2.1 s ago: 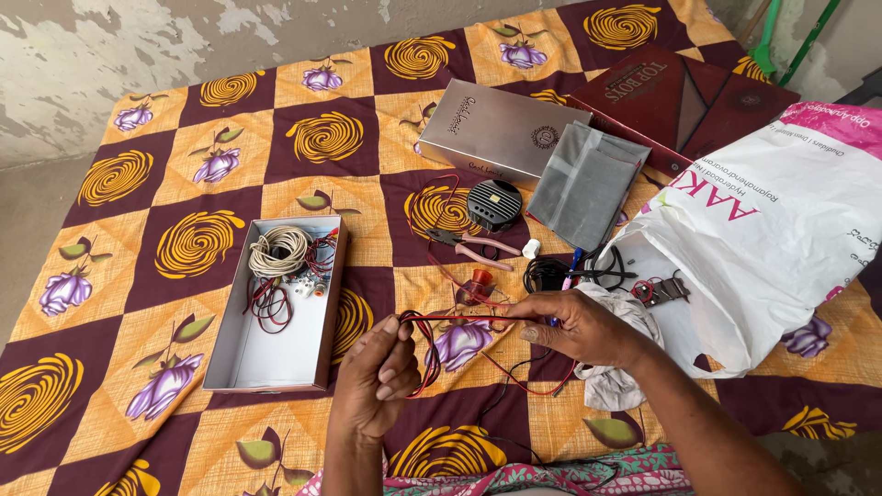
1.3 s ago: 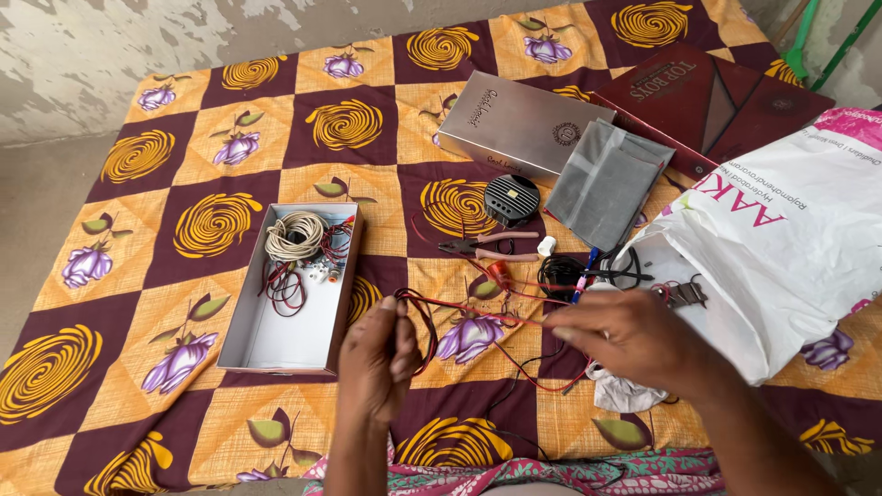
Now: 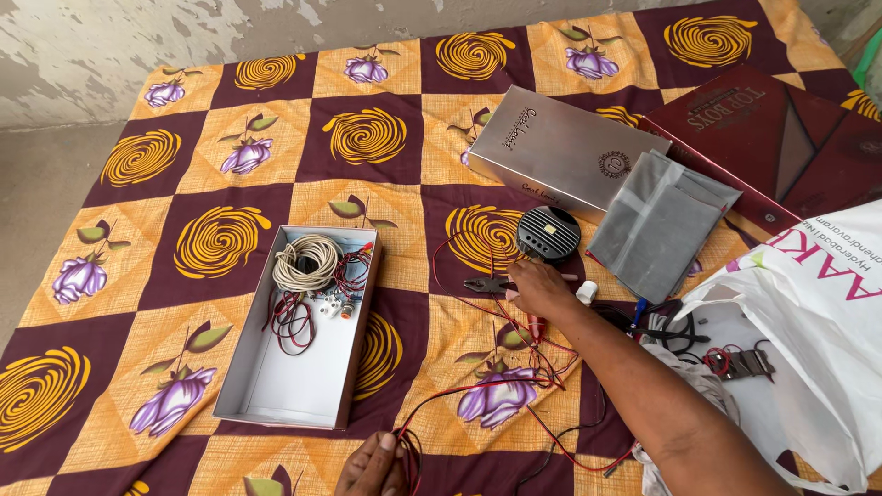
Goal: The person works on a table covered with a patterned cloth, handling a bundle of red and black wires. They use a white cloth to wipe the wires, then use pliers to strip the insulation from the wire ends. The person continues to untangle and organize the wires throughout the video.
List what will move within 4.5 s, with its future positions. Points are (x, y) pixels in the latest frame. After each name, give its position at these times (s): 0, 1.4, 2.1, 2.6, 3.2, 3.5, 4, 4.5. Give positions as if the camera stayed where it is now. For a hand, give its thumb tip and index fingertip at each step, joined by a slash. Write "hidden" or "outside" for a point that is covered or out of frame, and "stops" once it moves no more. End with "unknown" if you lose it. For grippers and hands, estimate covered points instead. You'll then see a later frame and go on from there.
red and black wire bundle: (409, 449) (436, 426) (535, 491) outside (546, 481) (542, 473) (499, 481) (458, 442)
pink-handled pliers: (504, 287) (553, 306) stops
left hand: (389, 438)/(400, 453) (398, 410)/(415, 428) (505, 436)/(527, 463) (513, 448)/(538, 473) (509, 447)/(538, 475) (525, 448)/(533, 467) (474, 452)/(473, 480) (421, 409)/(434, 427)
right hand: (512, 301)/(512, 274) (585, 464)/(580, 450) (531, 448)/(531, 435) (542, 430)/(536, 416) (546, 442)/(535, 427) (561, 445)/(548, 418) (615, 440)/(607, 425) (606, 459)/(592, 440)

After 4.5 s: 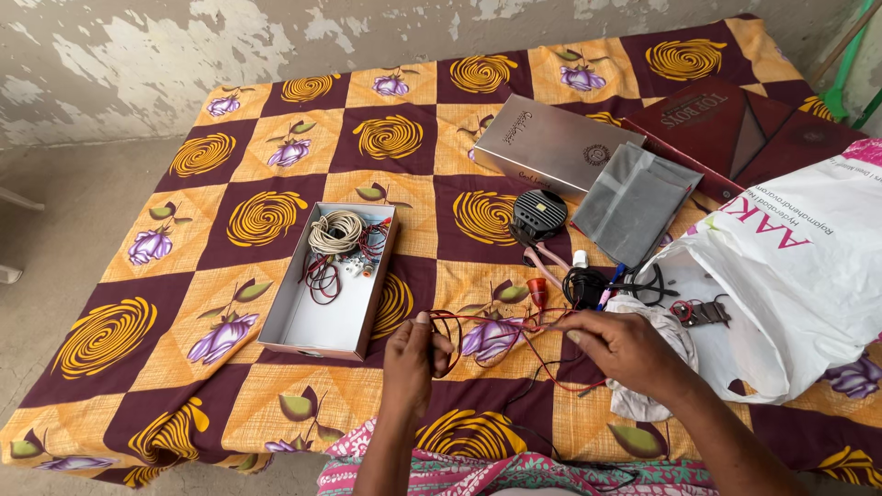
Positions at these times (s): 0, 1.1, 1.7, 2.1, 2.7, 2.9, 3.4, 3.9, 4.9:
red and black wire bundle: (449, 339) (447, 356) (499, 362) (524, 363) (480, 363) (475, 365) (439, 325) (481, 332) (450, 316)
left hand: (421, 316)/(431, 333) (422, 329)/(423, 350) (489, 319)/(506, 329) (495, 321)/(506, 349) (471, 347)/(468, 361) (487, 377)/(480, 384) (436, 316)/(425, 341) (462, 300)/(470, 313) (435, 296)/(440, 314)
right hand: (567, 347)/(558, 338) (539, 327)/(542, 329) (506, 361)/(518, 358) (510, 345)/(528, 326) (598, 304)/(593, 295) (596, 302)/(596, 293) (622, 281)/(609, 269) (529, 392)/(547, 391) (544, 364)/(558, 363)

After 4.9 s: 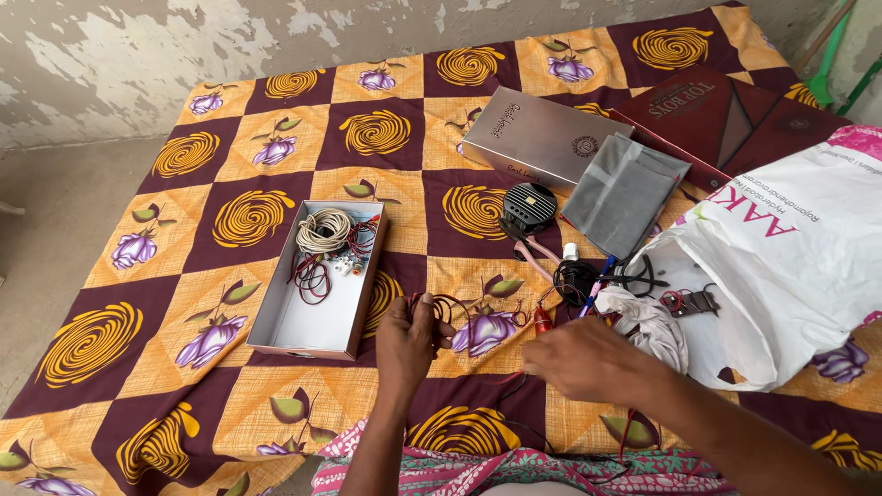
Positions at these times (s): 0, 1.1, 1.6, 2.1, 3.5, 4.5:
red and black wire bundle: (442, 316) (420, 318) (440, 325) (363, 312) (508, 372) (516, 342)
left hand: (427, 295)/(432, 313) (397, 293)/(400, 311) (436, 304)/(439, 318) (362, 302)/(368, 313) (494, 337)/(493, 350) (501, 319)/(508, 322)
right hand: (537, 362)/(550, 360) (581, 307)/(573, 305) (533, 319)/(517, 300) (554, 296)/(543, 288) (532, 309)/(524, 303) (512, 335)/(512, 316)

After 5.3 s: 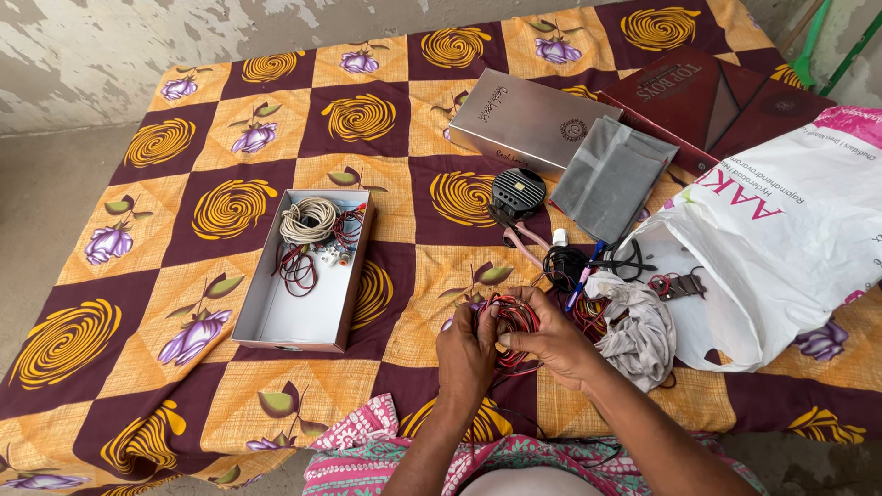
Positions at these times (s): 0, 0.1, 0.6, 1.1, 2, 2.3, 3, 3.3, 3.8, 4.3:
red and black wire bundle: (513, 332) (512, 334) (509, 336) (500, 324) (497, 318) (496, 317) (501, 327) stops
left hand: (492, 309)/(479, 327) (490, 308)/(478, 327) (497, 323)/(497, 313) (485, 319)/(481, 320) (489, 316)/(486, 315) (487, 316)/(485, 309) (493, 324)/(493, 317) stops
right hand: (506, 335)/(504, 298) (507, 333)/(503, 301) (519, 324)/(518, 300) (528, 318)/(535, 310) (515, 326)/(514, 317) (521, 329)/(518, 323) (523, 313)/(507, 287) (513, 325)/(503, 303) (516, 317)/(507, 303) (509, 323)/(500, 311)

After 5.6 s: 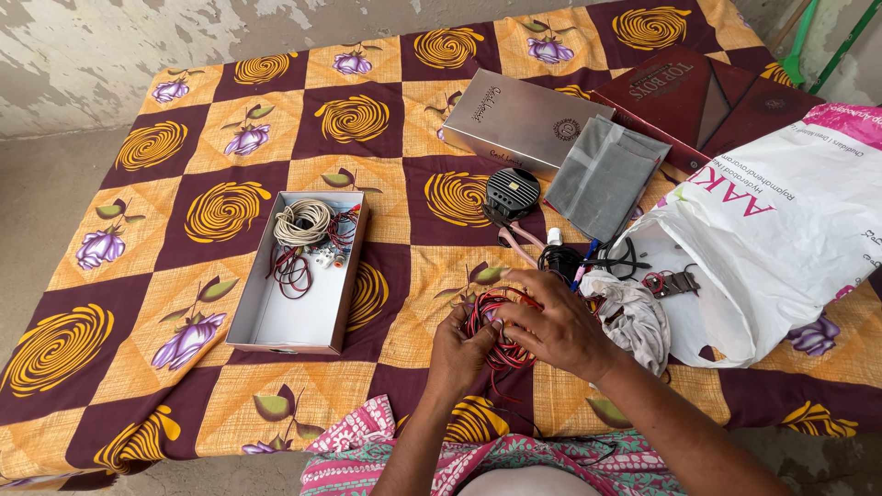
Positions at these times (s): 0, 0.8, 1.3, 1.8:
left hand: (495, 325)/(493, 308) (488, 327)/(493, 302) (469, 323)/(477, 301) (470, 308)/(468, 302)
right hand: (507, 331)/(505, 305) (522, 319)/(516, 310) (566, 293)/(557, 299) (506, 328)/(499, 329)

